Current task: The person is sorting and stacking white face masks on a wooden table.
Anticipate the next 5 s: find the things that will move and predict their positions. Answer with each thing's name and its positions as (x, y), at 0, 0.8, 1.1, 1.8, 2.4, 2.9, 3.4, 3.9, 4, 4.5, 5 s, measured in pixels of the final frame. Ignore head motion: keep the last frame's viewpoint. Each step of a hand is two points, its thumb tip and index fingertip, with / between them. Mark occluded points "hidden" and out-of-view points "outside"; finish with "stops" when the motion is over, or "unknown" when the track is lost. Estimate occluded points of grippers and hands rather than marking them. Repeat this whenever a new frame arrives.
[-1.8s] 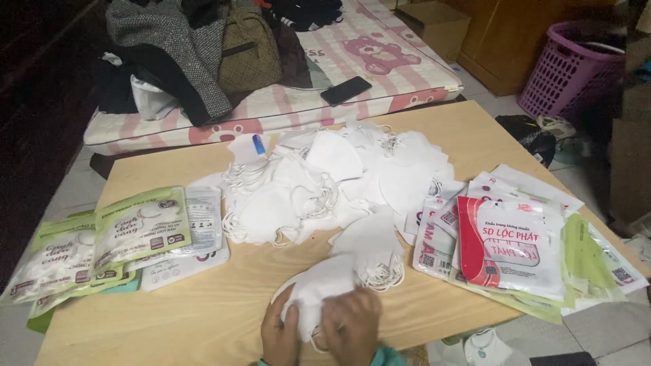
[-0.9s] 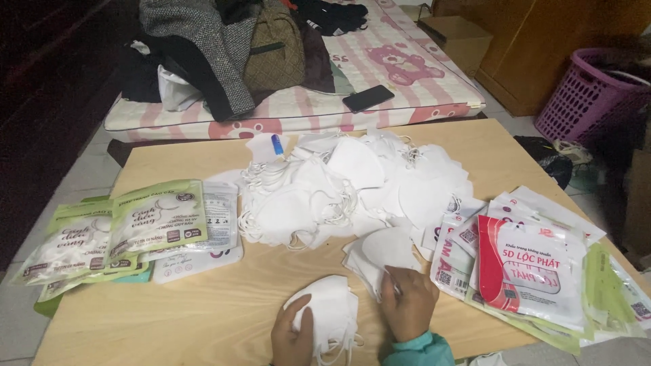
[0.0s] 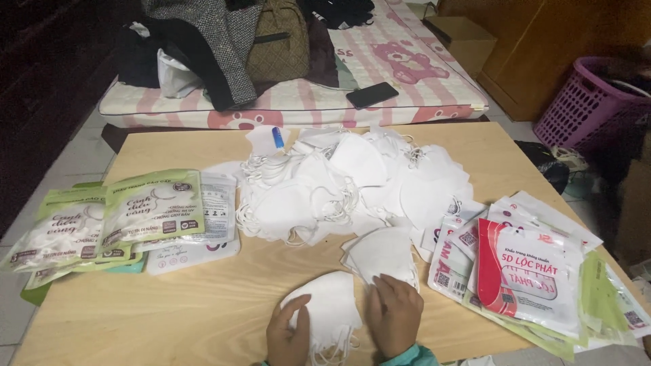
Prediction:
left hand: (304, 313)/(308, 300) (303, 315)/(288, 285) (306, 317)/(305, 300) (307, 315)/(291, 285) (310, 311)/(310, 300) (311, 313)/(306, 295) (311, 317)/(300, 285) (311, 316)/(305, 289) (312, 315)/(314, 300) (312, 310)/(315, 302) (308, 314)/(302, 292)
right hand: (372, 293)/(374, 280) (359, 293)/(369, 273) (379, 287)/(379, 277) (352, 307)/(350, 289) (369, 298)/(369, 286) (358, 289)/(355, 272) (380, 279)/(378, 272) (380, 282)/(377, 272) (380, 281)/(378, 270) (361, 314)/(359, 310) (366, 291)/(369, 272)

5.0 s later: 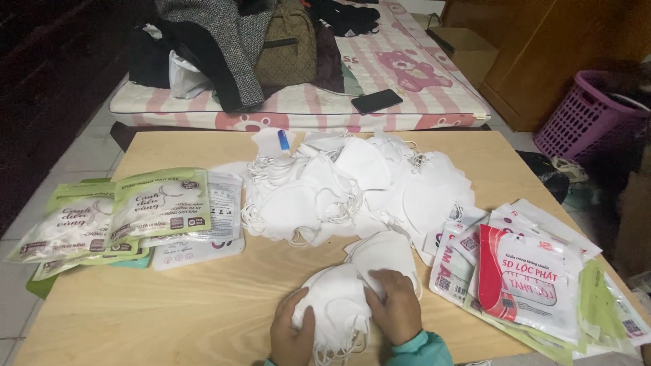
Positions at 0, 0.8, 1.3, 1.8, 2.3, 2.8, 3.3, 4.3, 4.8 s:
right hand: (368, 292)/(372, 273) (339, 357)/(331, 347) unknown

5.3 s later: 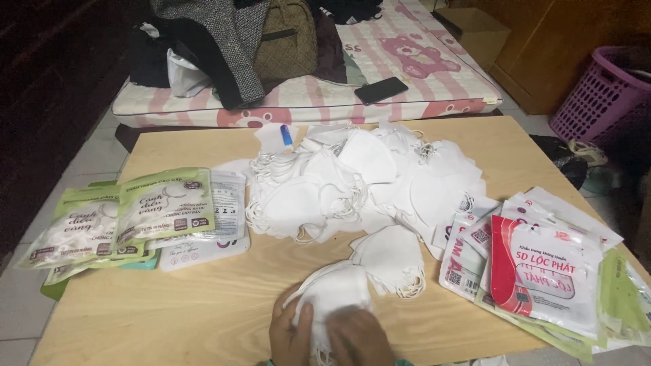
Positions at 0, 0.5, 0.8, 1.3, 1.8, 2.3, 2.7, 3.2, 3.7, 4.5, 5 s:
stack of white face masks: (328, 298) (337, 304) (337, 304) (337, 304) (329, 299) (337, 304) (338, 305) (333, 305) (338, 306) (332, 302) (339, 306)
right hand: (330, 336)/(329, 328) (383, 290)/(385, 269) (389, 283)/(387, 274) (386, 281)/(384, 273) (330, 330)/(328, 320) (377, 285)/(380, 270) (390, 284)/(394, 273) (352, 314)/(352, 304) (389, 284)/(388, 270) (342, 329)/(340, 317) (386, 277)/(383, 265)

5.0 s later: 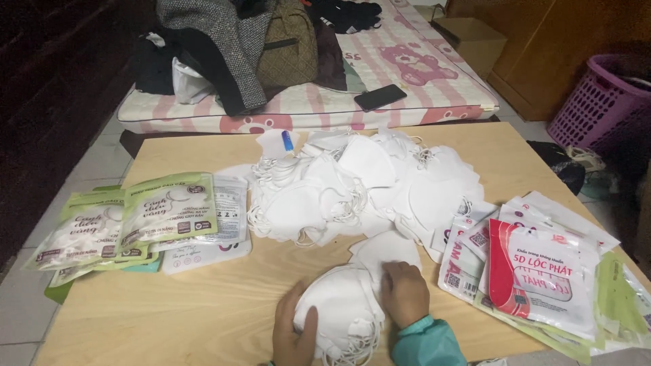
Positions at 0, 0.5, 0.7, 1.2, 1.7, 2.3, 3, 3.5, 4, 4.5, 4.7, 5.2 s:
stack of white face masks: (340, 307) (332, 305) (332, 302) (329, 305) (336, 307) (327, 310) (340, 312) (332, 311) (223, 300) (314, 297) (320, 299) (326, 301)
loose stack of white face masks: (387, 253) (387, 253) (387, 253) (387, 253) (387, 253) (387, 253) (386, 264) (349, 288) (339, 301) (401, 250) (399, 248) (402, 253)
left hand: (314, 313)/(305, 289) (315, 316)/(316, 301) (315, 316)/(311, 295) (303, 311)/(296, 290) (311, 311)/(304, 290) (307, 312)/(301, 292) (308, 311)/(303, 293) (308, 313)/(309, 293) (194, 323)/(196, 307) (299, 307)/(278, 280) (306, 306)/(282, 277) (313, 305)/(310, 288)
right hand: (387, 278)/(384, 266) (358, 312)/(358, 303) (334, 339)/(331, 325) (377, 272)/(376, 258) (410, 271)/(407, 261) (357, 297)/(353, 292) (398, 275)/(395, 264) (348, 323)/(343, 313) (328, 336)/(318, 313) (378, 283)/(389, 254) (379, 276)/(390, 254) (360, 292)/(357, 276)

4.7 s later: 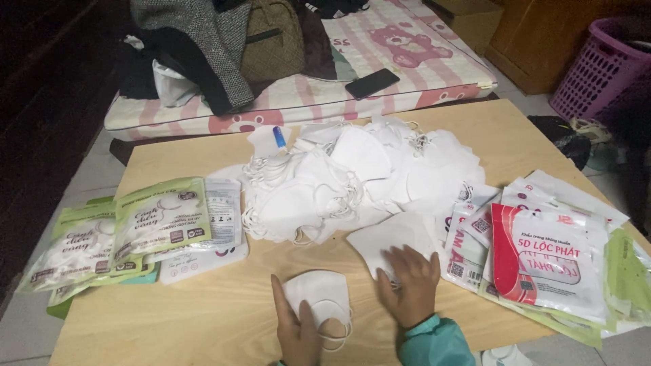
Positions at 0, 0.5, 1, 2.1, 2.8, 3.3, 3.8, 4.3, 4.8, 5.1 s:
stack of white face masks: (318, 300) (325, 301) (324, 301) (331, 303) stops
left hand: (304, 308)/(279, 281) (312, 307)/(309, 289) (309, 310)/(294, 289) (315, 312)/(317, 296) (311, 313)/(305, 290) (316, 310)/(316, 296) (309, 313)/(296, 284) (316, 310)/(316, 299) (312, 316)/(311, 298) (308, 319)/(309, 293)
right hand: (376, 274)/(386, 251) (357, 292)/(353, 276) (350, 296)/(348, 283) (382, 278)/(383, 269) (374, 284)/(379, 262) (358, 303)/(359, 293) (383, 280)/(382, 260) (373, 288)/(372, 274) (364, 296)/(367, 279) (385, 285)/(387, 274)

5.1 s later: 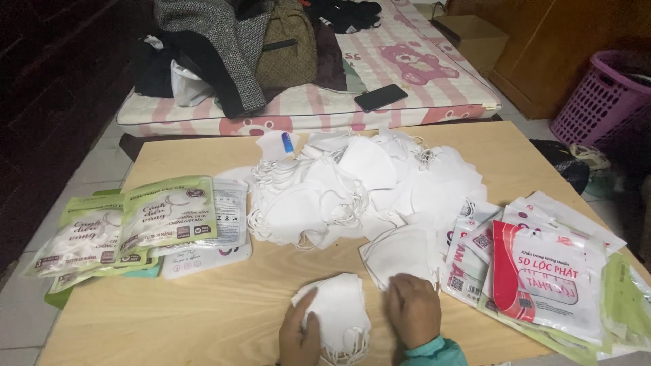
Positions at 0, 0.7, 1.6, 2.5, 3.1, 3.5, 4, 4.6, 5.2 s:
left hand: (312, 319)/(314, 294) (317, 313)/(323, 304) (315, 316)/(315, 293) (322, 314)/(319, 303) (321, 314)/(323, 308) (322, 313)/(320, 305) (323, 314)/(320, 304) (321, 315)/(303, 282) (321, 313)/(320, 298)
right hand: (390, 290)/(392, 279) (365, 319)/(365, 310) (394, 284)/(393, 269) (353, 320)/(350, 312) (342, 333)/(339, 317) (386, 284)/(387, 268) (400, 281)/(401, 270) (407, 283)/(409, 268) (358, 310)/(357, 302)

